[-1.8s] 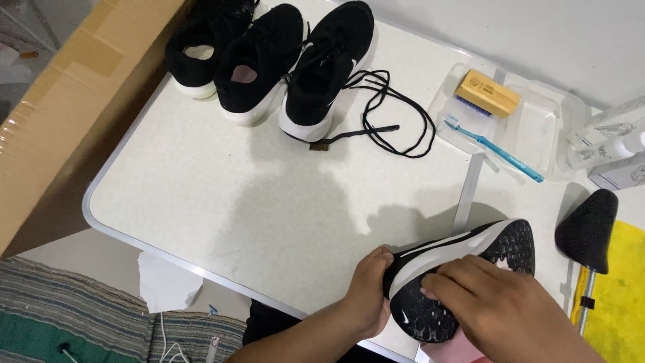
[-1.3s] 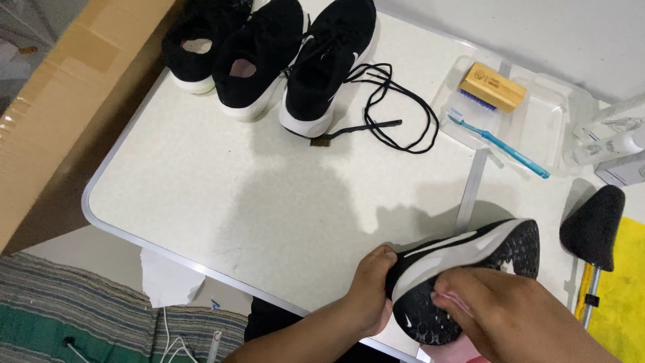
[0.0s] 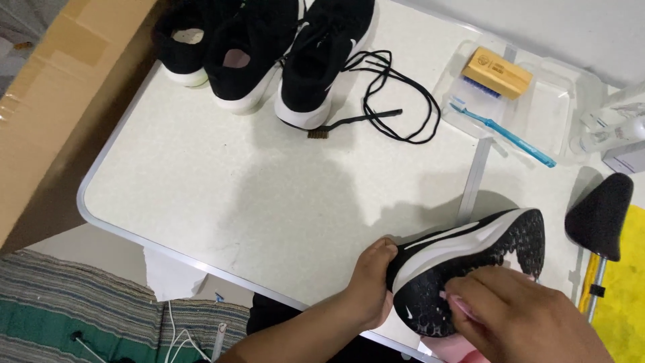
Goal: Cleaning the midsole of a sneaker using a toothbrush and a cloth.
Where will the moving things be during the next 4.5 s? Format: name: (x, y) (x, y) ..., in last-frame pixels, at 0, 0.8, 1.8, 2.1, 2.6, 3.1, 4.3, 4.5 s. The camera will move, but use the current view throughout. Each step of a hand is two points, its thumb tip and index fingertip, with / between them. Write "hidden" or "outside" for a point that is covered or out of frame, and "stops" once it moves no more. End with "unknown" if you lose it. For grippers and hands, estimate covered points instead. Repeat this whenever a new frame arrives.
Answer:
pink cloth: (456, 345) (462, 349) (511, 286) (504, 282) (503, 285) (507, 295) (507, 316) (513, 313)
right hand: (453, 307)/(451, 295) (460, 300)/(441, 285) (434, 321)/(438, 317) (444, 319)/(437, 306) (450, 324)/(441, 313) (441, 322)/(434, 316) (477, 327)/(474, 322) (438, 321)/(417, 327)

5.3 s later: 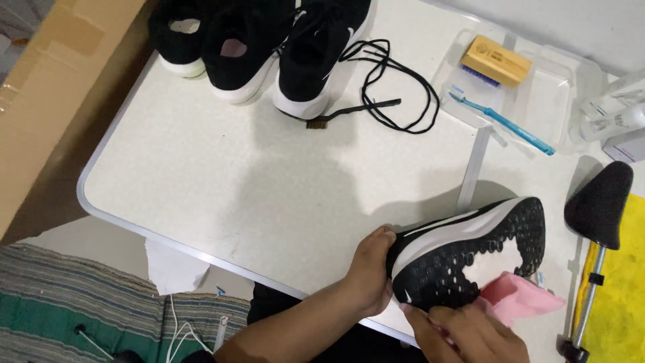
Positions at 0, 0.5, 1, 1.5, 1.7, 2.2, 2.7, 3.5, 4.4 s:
pink cloth: (512, 300) (508, 305) (502, 303) (504, 292) (507, 292) (505, 297) (499, 302) (506, 294) (511, 291)
left hand: (392, 237)/(392, 247) (392, 236)/(392, 246) (392, 235)/(391, 246) (388, 234)/(401, 234) (389, 235)/(400, 238) (390, 238)/(391, 247) (389, 236)/(391, 246) (389, 236)/(404, 240) (389, 237)/(399, 244)
right hand: (429, 302)/(406, 308) (433, 318)/(417, 313) (443, 323)/(437, 320) (437, 292)/(442, 295) (445, 292)/(444, 295) (438, 306)/(438, 308) (456, 324)/(450, 330) (456, 302)/(457, 306) (461, 324)/(451, 315)

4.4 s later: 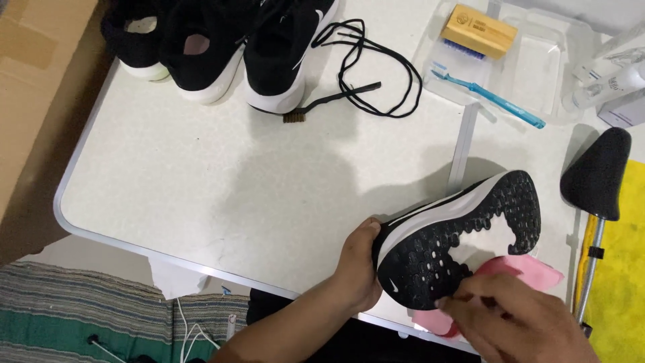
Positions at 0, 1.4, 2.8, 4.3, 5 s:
pink cloth: (504, 274) (496, 277) (490, 291) (454, 316) (464, 314)
right hand: (454, 312)/(443, 304) (458, 316)/(451, 302) (454, 304)/(449, 297) (445, 275)/(447, 262) (448, 251)/(449, 243)

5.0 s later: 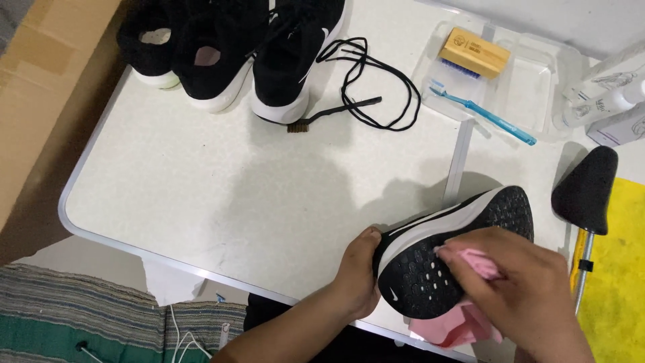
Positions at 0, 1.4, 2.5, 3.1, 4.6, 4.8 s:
pink cloth: (459, 319) (457, 319) (476, 319) (473, 319) (497, 294) (495, 302)
right hand: (444, 257)/(445, 250) (456, 272)/(456, 261) (473, 269)/(466, 264) (478, 272)/(470, 261) (460, 310)/(454, 303) (458, 310)/(456, 299)

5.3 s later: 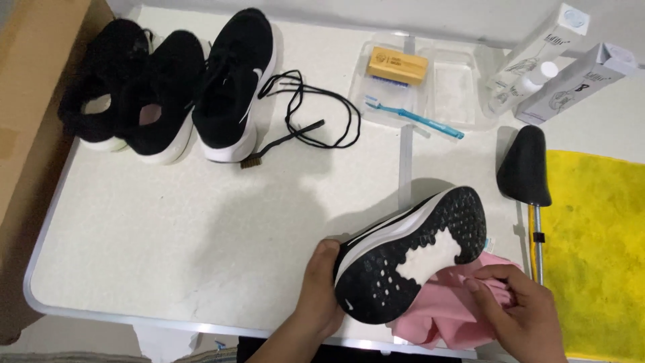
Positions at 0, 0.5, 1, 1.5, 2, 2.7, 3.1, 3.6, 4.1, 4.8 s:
pink cloth: (451, 308) (443, 306) (442, 308) (441, 307) (443, 306) (459, 299) (478, 293) (455, 293) (458, 293) (459, 299)
left hand: (336, 243)/(345, 246) (354, 247)/(359, 247) (427, 227)/(414, 225) (451, 208)/(447, 211) (439, 181)/(447, 178) (422, 188)/(424, 176) (394, 192)/(398, 174) (396, 193)/(400, 178) stops
right hand: (472, 285)/(474, 279) (441, 286)/(442, 282) (441, 287)/(443, 282) (440, 280)/(442, 276) (440, 279)/(441, 276) (477, 275)/(476, 271) (499, 259)/(495, 245) (404, 240)/(400, 235) (413, 245)/(413, 242) (418, 253)/(423, 250)

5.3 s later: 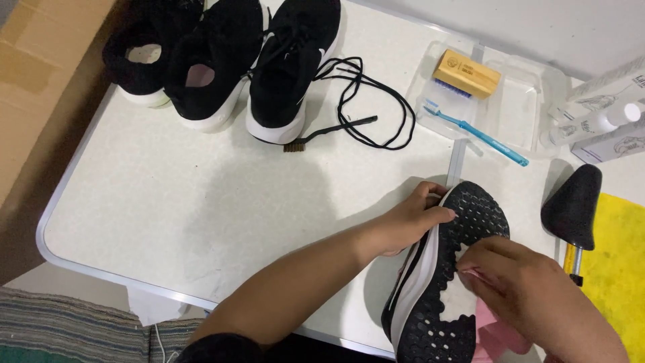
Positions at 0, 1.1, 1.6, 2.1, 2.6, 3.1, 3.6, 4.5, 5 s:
black sneaker with white midsole: (439, 274) (439, 276) (439, 272) (441, 274) (445, 269) (436, 267) (434, 264) (442, 256) (450, 258)
pink cloth: (497, 328) (498, 327) (487, 335) (500, 320) (519, 300) (498, 309) (502, 303) (510, 288) (519, 287)
right hand: (463, 279)/(460, 272) (462, 277)/(454, 271) (459, 291)/(459, 295) (478, 267)/(478, 264) (536, 229)/(538, 226) (462, 231)/(462, 227) (464, 235)/(465, 232) (492, 231)/(487, 222) (480, 204)/(476, 201)

